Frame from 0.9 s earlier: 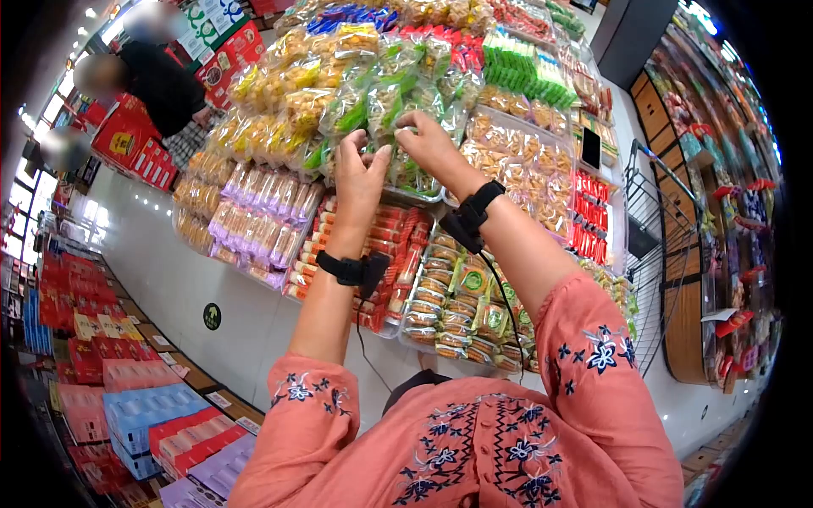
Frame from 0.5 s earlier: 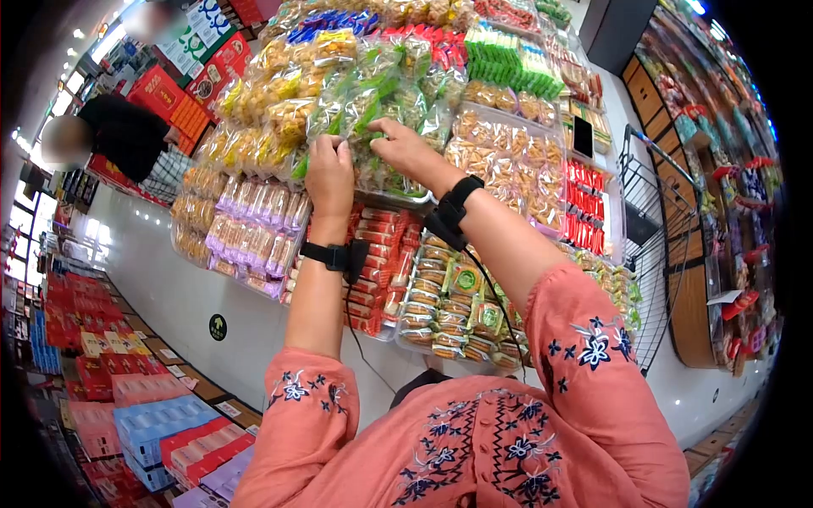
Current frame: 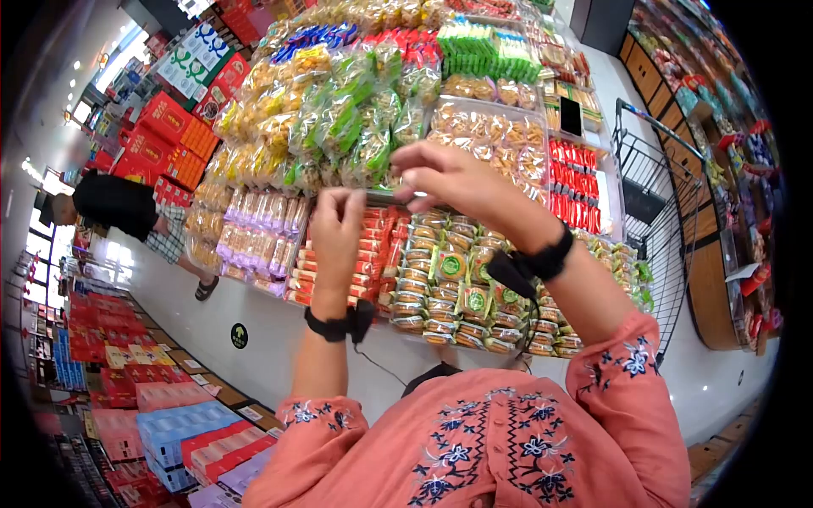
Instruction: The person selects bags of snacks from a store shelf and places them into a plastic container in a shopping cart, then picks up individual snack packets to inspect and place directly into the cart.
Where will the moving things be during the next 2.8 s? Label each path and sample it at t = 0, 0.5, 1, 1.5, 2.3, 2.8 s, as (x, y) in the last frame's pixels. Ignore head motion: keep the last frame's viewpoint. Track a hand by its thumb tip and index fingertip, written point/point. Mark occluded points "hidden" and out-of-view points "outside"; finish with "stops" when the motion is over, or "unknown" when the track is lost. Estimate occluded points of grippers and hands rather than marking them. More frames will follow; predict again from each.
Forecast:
clear snack bag with green label: hidden hidden (655, 307) (655, 307) (655, 297) (686, 290)
left hand: (360, 194)/(356, 201) (557, 273)/(555, 267) (644, 310)/(638, 311) (641, 321)/(635, 322) (635, 315)/(629, 315) (663, 289)/(653, 283)
right hand: (411, 174)/(395, 163) (702, 279)/(690, 266) (676, 342)/(670, 344) (644, 316)/(638, 318) (654, 303)/(654, 306) (706, 302)/(705, 303)

